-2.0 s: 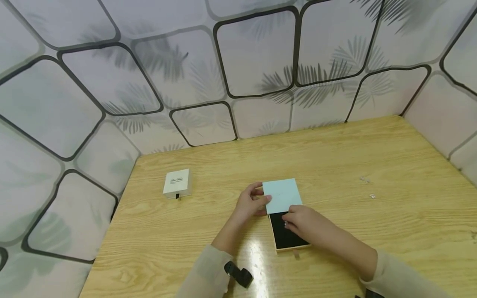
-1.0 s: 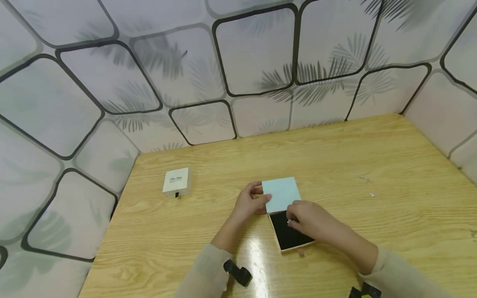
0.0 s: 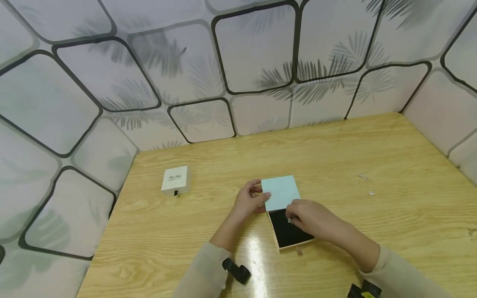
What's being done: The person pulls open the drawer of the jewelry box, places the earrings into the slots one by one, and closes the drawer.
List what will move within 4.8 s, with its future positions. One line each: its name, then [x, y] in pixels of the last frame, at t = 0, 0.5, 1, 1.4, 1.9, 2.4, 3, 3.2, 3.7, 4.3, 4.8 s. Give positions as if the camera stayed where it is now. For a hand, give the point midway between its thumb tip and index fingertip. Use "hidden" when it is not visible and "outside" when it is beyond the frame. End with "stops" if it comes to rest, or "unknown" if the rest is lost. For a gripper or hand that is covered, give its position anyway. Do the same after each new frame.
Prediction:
right hand: [290, 221] [287, 220] [287, 220] [287, 219] [290, 218] [296, 216] [313, 201] [323, 196] [343, 189] [366, 185] [375, 190]

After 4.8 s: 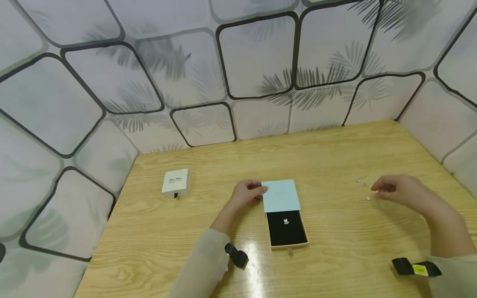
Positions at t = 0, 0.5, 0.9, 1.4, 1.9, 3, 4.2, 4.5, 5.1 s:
small silver earring: [368, 198] [368, 198] [367, 198] [361, 201] [358, 203] [360, 201] hidden hidden [352, 203]
right hand: [372, 193] [367, 196] [366, 195] [362, 199] [356, 199] [359, 200] [354, 206] [353, 205] [348, 204]

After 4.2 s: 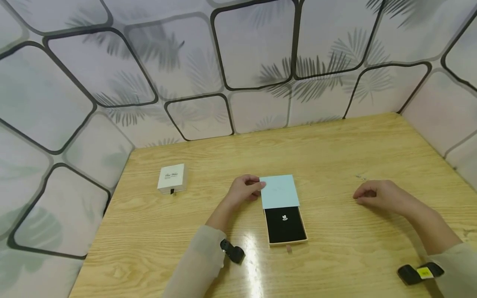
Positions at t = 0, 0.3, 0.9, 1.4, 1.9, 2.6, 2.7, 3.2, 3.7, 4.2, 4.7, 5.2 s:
small silver earring: hidden hidden [355, 197] [341, 202] [332, 203] [321, 212] [318, 212] [298, 217] [290, 222] [287, 228] stops
right hand: [355, 200] [354, 199] [350, 199] [336, 205] [329, 206] [317, 215] [314, 215] [295, 222] [285, 227] [283, 233] stops

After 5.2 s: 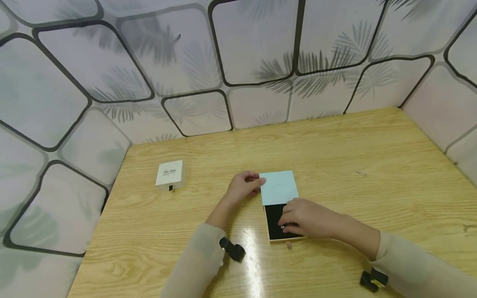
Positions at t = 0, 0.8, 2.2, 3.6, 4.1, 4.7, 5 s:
right hand: [282, 231] [285, 229] [289, 228] [311, 231] [307, 247] [291, 245] [289, 244]

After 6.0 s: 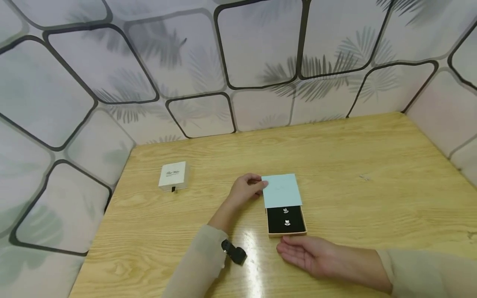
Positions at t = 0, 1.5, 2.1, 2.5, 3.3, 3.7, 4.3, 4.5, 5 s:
right hand: [282, 240] [281, 219] [280, 214] [280, 212] [302, 212] [305, 199] [301, 186] [298, 185] [294, 187]

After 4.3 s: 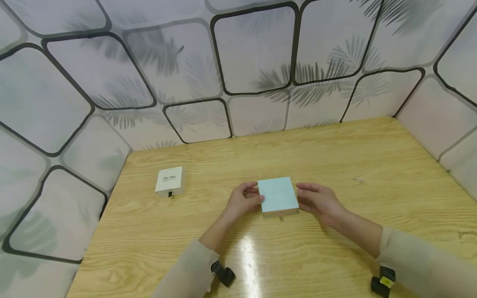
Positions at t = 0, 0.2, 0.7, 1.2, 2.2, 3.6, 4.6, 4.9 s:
light blue jewelry box with drawer: [278, 196] [279, 196] [277, 194] [274, 184] [268, 162] [266, 151] stops
left hand: [261, 190] [262, 191] [262, 191] [260, 181] [255, 160] [252, 153] [252, 170] [248, 173]
right hand: [297, 188] [294, 188] [289, 190] [286, 180] [279, 159] [279, 152] [290, 158] [289, 160]

